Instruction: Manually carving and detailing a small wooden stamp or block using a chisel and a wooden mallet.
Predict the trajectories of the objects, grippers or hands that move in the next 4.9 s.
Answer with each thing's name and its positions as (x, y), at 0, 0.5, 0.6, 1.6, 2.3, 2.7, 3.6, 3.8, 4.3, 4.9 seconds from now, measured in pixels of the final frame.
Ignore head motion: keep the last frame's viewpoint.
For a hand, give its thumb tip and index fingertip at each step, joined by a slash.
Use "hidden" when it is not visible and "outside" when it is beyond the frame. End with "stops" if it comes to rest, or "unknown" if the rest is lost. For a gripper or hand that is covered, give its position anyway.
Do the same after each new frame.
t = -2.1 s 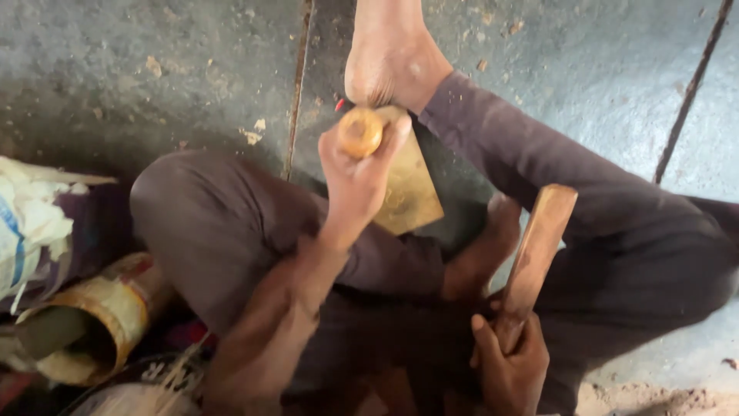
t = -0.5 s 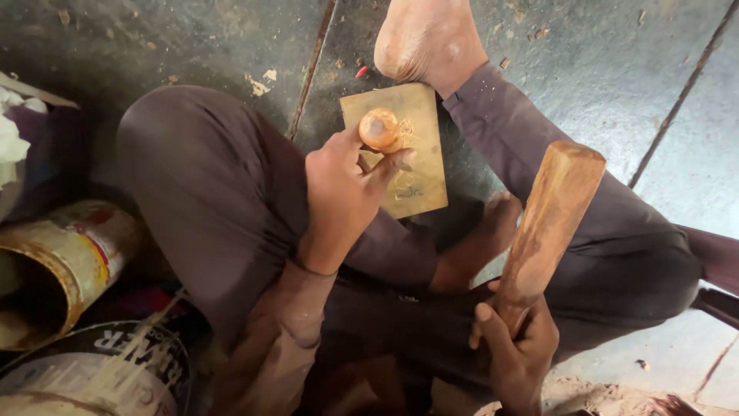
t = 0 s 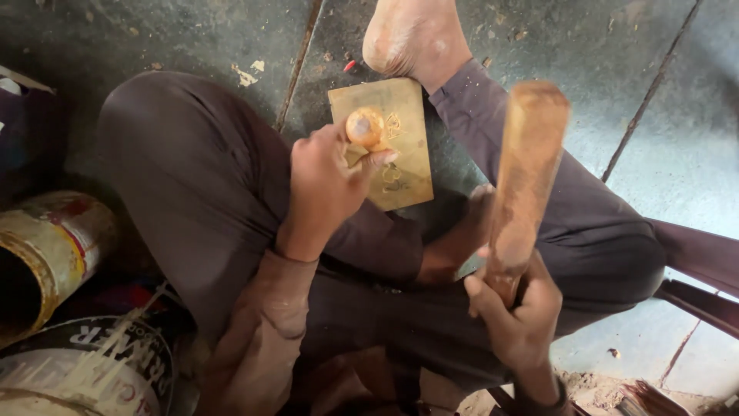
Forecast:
chisel with round wooden handle: (367, 132) (370, 150) (370, 151) (364, 157) hidden hidden hidden hidden hidden (339, 169)
flat wooden mallet: (522, 191) (504, 146) (510, 141) (497, 145) (418, 170) (440, 160) (430, 158) (429, 156) (410, 148) (406, 140)
left hand: (395, 150)/(377, 128) (401, 164)/(372, 145) (402, 164)/(373, 147) (393, 162)/(373, 140) (372, 165)/(363, 153) (377, 174)/(367, 155) (373, 170)/(363, 150) (373, 171)/(365, 155) (361, 160)/(356, 141) (366, 158)/(361, 148)
right hand: (476, 279)/(489, 253) (489, 256)/(511, 226) (493, 254)/(515, 223) (488, 251)/(515, 224) (511, 224)/(509, 147) (549, 210)/(536, 131) (540, 201)/(521, 124) (542, 198)/(526, 121) (517, 199)/(504, 129) (506, 187)/(502, 117)

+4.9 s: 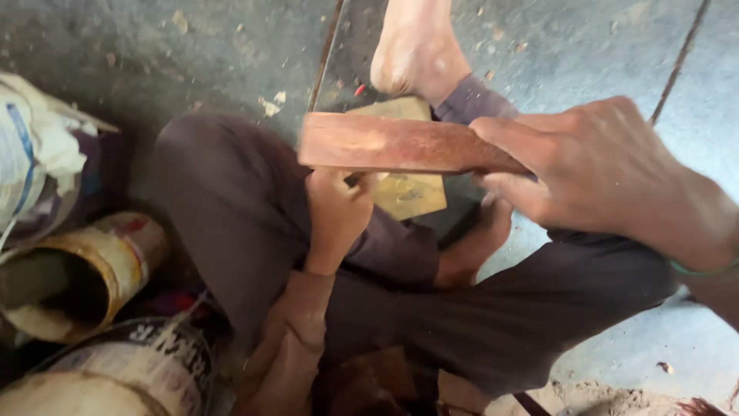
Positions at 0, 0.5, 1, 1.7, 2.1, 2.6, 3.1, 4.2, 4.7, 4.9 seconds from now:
chisel with round wooden handle: (353, 176) (362, 165) (369, 160) (378, 141) (424, 121) (436, 129) (472, 142) (479, 213) stops
flat wooden mallet: (410, 146) (409, 136) (418, 135) (447, 115) (574, 88) (512, 122) (570, 157) (552, 255) (538, 269) (536, 268)
left hand: (377, 165)/(372, 156) (382, 161)/(377, 152) (386, 164)/(377, 152) (387, 150)/(379, 140) (427, 139)/(431, 127) (442, 140)/(445, 127) (458, 155)/(482, 143) (479, 214)/(503, 220) (475, 217)/(494, 225) (475, 216)/(490, 225)
right hand: (499, 184)/(492, 122) (484, 173)/(484, 118) (492, 183)/(495, 124) (510, 172)/(525, 118) (592, 161)/(619, 130) (552, 177)/(566, 160) (561, 232)/(568, 223) (538, 316)/(534, 317) (523, 327)/(519, 320) (521, 325)/(517, 318)

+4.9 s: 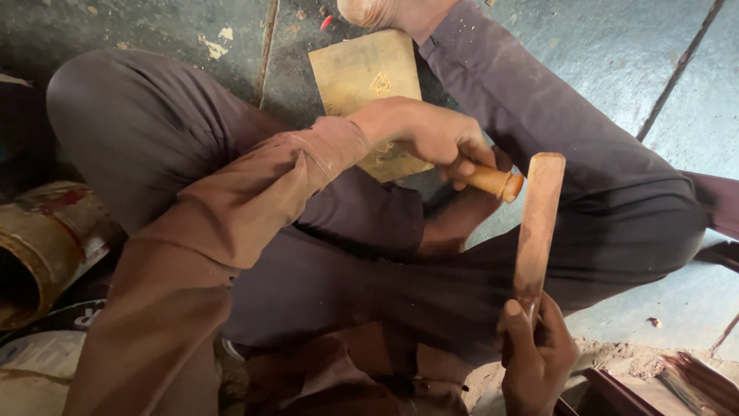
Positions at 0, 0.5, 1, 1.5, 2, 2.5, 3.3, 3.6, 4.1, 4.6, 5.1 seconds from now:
chisel with round wooden handle: (473, 174) (478, 160) (476, 156) (477, 135) (478, 124) (475, 135) (437, 184) (432, 193) (465, 168) (305, 15) outside
flat wooden mallet: (537, 237) (550, 226) (542, 217) (562, 211) (557, 192) (546, 178) (507, 234) (497, 254) (527, 247) (698, 254) (708, 247)
left hand: (466, 178)/(485, 186) (469, 163)/(499, 162) (464, 155)/(492, 150) (472, 142)/(485, 143) (471, 132)/(484, 127) (463, 132)/(484, 136) (448, 184)/(461, 198) (439, 197)/(438, 211) (447, 177)/(456, 185) (354, 35)/(339, 26) outside
right hand: (515, 303)/(512, 292) (527, 293)/(520, 293) (518, 285)/(519, 281) (528, 280)/(527, 283) (529, 264)/(536, 258) (528, 254)/(536, 246) (476, 303)/(490, 285) (469, 324)/(482, 304) (486, 323)/(496, 303) outside outside

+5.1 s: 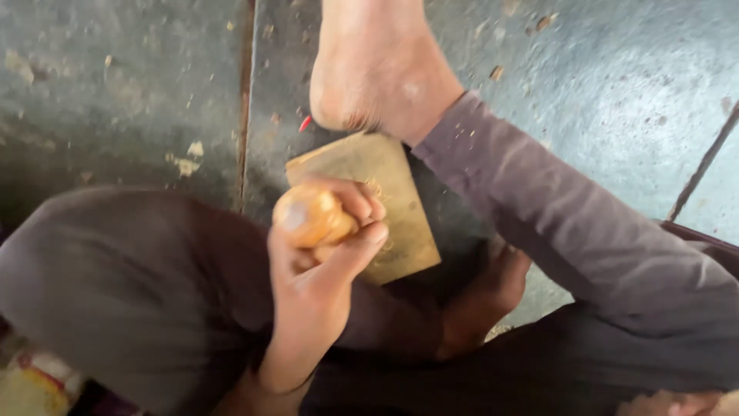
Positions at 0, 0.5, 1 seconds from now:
chisel with round wooden handle: (323, 220) (342, 260) (350, 237)
flat wooden mallet: (687, 361) (696, 350) (653, 344)
left hand: (377, 225)/(356, 211) (362, 270)/(357, 251) (361, 249)/(358, 226)
right hand: (525, 138)/(504, 133) (613, 403)/(609, 389) (554, 397)/(560, 389)

